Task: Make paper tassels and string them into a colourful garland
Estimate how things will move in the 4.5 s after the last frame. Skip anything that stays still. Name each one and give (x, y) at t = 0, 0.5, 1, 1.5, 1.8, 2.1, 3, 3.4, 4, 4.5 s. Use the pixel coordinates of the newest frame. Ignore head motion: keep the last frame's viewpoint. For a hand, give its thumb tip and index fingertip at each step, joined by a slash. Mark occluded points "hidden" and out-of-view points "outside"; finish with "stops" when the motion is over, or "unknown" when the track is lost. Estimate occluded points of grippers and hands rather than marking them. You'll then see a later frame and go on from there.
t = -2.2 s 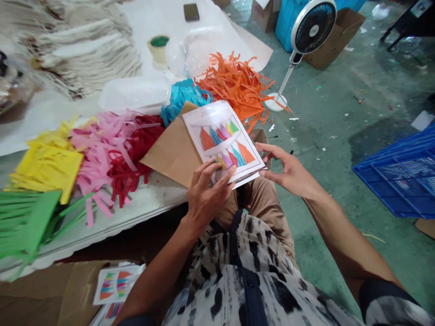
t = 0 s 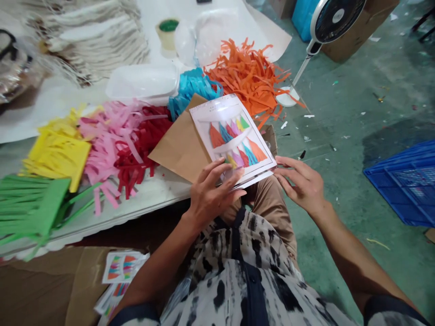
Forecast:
packet with printed tassel garland card: (232, 140) (232, 142) (231, 140) (232, 139) (232, 138) (231, 138) (235, 141) (242, 145) (247, 141) (244, 142)
left hand: (242, 191)/(244, 172) (239, 186)/(240, 168) (232, 185)/(237, 174) (226, 184)/(233, 170) (227, 187)/(231, 171) (228, 187)/(234, 174) (226, 186)/(239, 179) (239, 189)/(252, 179) (246, 186)/(268, 161) (252, 184)/(271, 166)
right hand: (277, 178)/(271, 173) (278, 178)/(270, 173) (276, 178)/(270, 175) (274, 178)/(267, 174) (274, 178)/(266, 173) (273, 176)/(267, 172) (274, 174)/(269, 164) (286, 174)/(286, 172) (283, 171)/(289, 173) (281, 171)/(287, 171)

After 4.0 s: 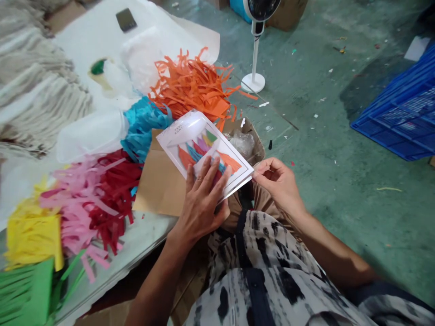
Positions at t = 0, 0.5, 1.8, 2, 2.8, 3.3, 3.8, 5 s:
packet with printed tassel garland card: (206, 158) (205, 158) (219, 159) (205, 232) (282, 268) (270, 282) (255, 269) (247, 256)
left hand: (224, 199)/(232, 171) (229, 195)/(238, 173) (225, 203)/(231, 173) (250, 207)/(287, 142) (260, 237)/(267, 203) (245, 244)/(247, 212) (238, 238)/(234, 207) (233, 231)/(233, 222)
right hand: (251, 174)/(260, 172) (251, 173)/(257, 171) (266, 182)/(254, 169) (278, 208)/(263, 200) (289, 229)/(264, 221) (290, 251)/(253, 230) (272, 247)/(234, 223) (266, 222)/(241, 218)

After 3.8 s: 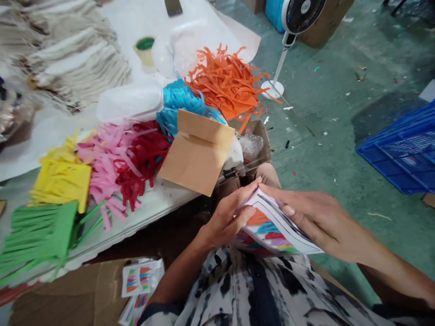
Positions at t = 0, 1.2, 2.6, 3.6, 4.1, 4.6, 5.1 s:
packet with printed tassel garland card: (269, 228) (260, 223) (210, 236) (202, 198) (201, 192) (202, 196) (201, 198)
brown paper envelope: (197, 153) (197, 153) (197, 153) (222, 139) (222, 141) (221, 137) (221, 137)
left hand: (252, 210)/(258, 180) (250, 202)/(251, 195) (186, 210)/(185, 202) (207, 152)/(211, 149) (208, 150)/(212, 147) (209, 150)/(213, 148) (208, 150)/(214, 151)
right hand: (285, 215)/(261, 187) (279, 201)/(259, 192) (239, 147)/(236, 135) (223, 122)/(221, 121) (214, 122)/(214, 124) (227, 109)/(226, 112) (214, 146)/(221, 148)

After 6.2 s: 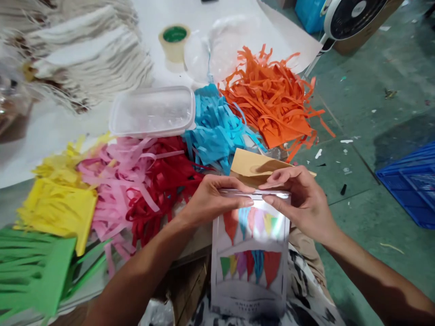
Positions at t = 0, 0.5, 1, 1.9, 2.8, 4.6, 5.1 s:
brown paper envelope: (262, 169) (262, 169) (262, 169) (262, 169) (262, 169) (254, 190) (257, 199)
left hand: (256, 204)/(254, 194) (254, 200)/(252, 194) (253, 199)/(252, 195) (253, 193)/(247, 198) (252, 205)/(252, 192) (242, 201)/(249, 186) (250, 208)/(252, 187)
right hand: (267, 199)/(279, 186) (281, 193)/(288, 184) (257, 198)/(262, 200) (253, 192)/(262, 180) (260, 205)/(255, 197) unknown

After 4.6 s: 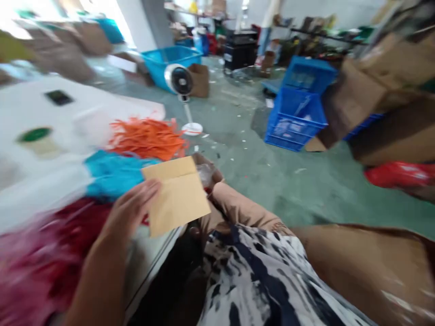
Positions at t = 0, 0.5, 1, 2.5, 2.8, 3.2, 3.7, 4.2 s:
brown paper envelope: (176, 194) (176, 196) (175, 198) outside stops
left hand: (145, 194)/(148, 186) (149, 193)/(154, 186) (114, 179)/(98, 167) outside outside (141, 169)/(152, 164) (142, 162)/(151, 151) (152, 155)/(151, 158)

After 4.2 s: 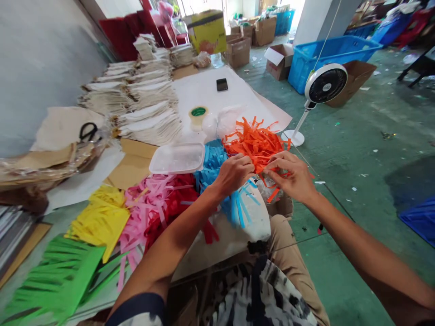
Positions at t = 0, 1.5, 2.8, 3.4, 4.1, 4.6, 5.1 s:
orange fringed tissue paper sheet: hidden (430, 232) (364, 303) (296, 223) (299, 224) (289, 217) (286, 216)
left hand: (255, 173)/(251, 175) (260, 182)/(265, 179) (362, 265)/(338, 256) (282, 216)/(278, 190) (287, 243)/(296, 233) (271, 219)/(272, 224) (269, 214)/(269, 214)
right hand: (266, 170)/(265, 172) outside (374, 277)/(350, 264) (307, 210)/(309, 204) (315, 245)/(302, 232) (302, 214)/(313, 223) (299, 212)/(313, 221)

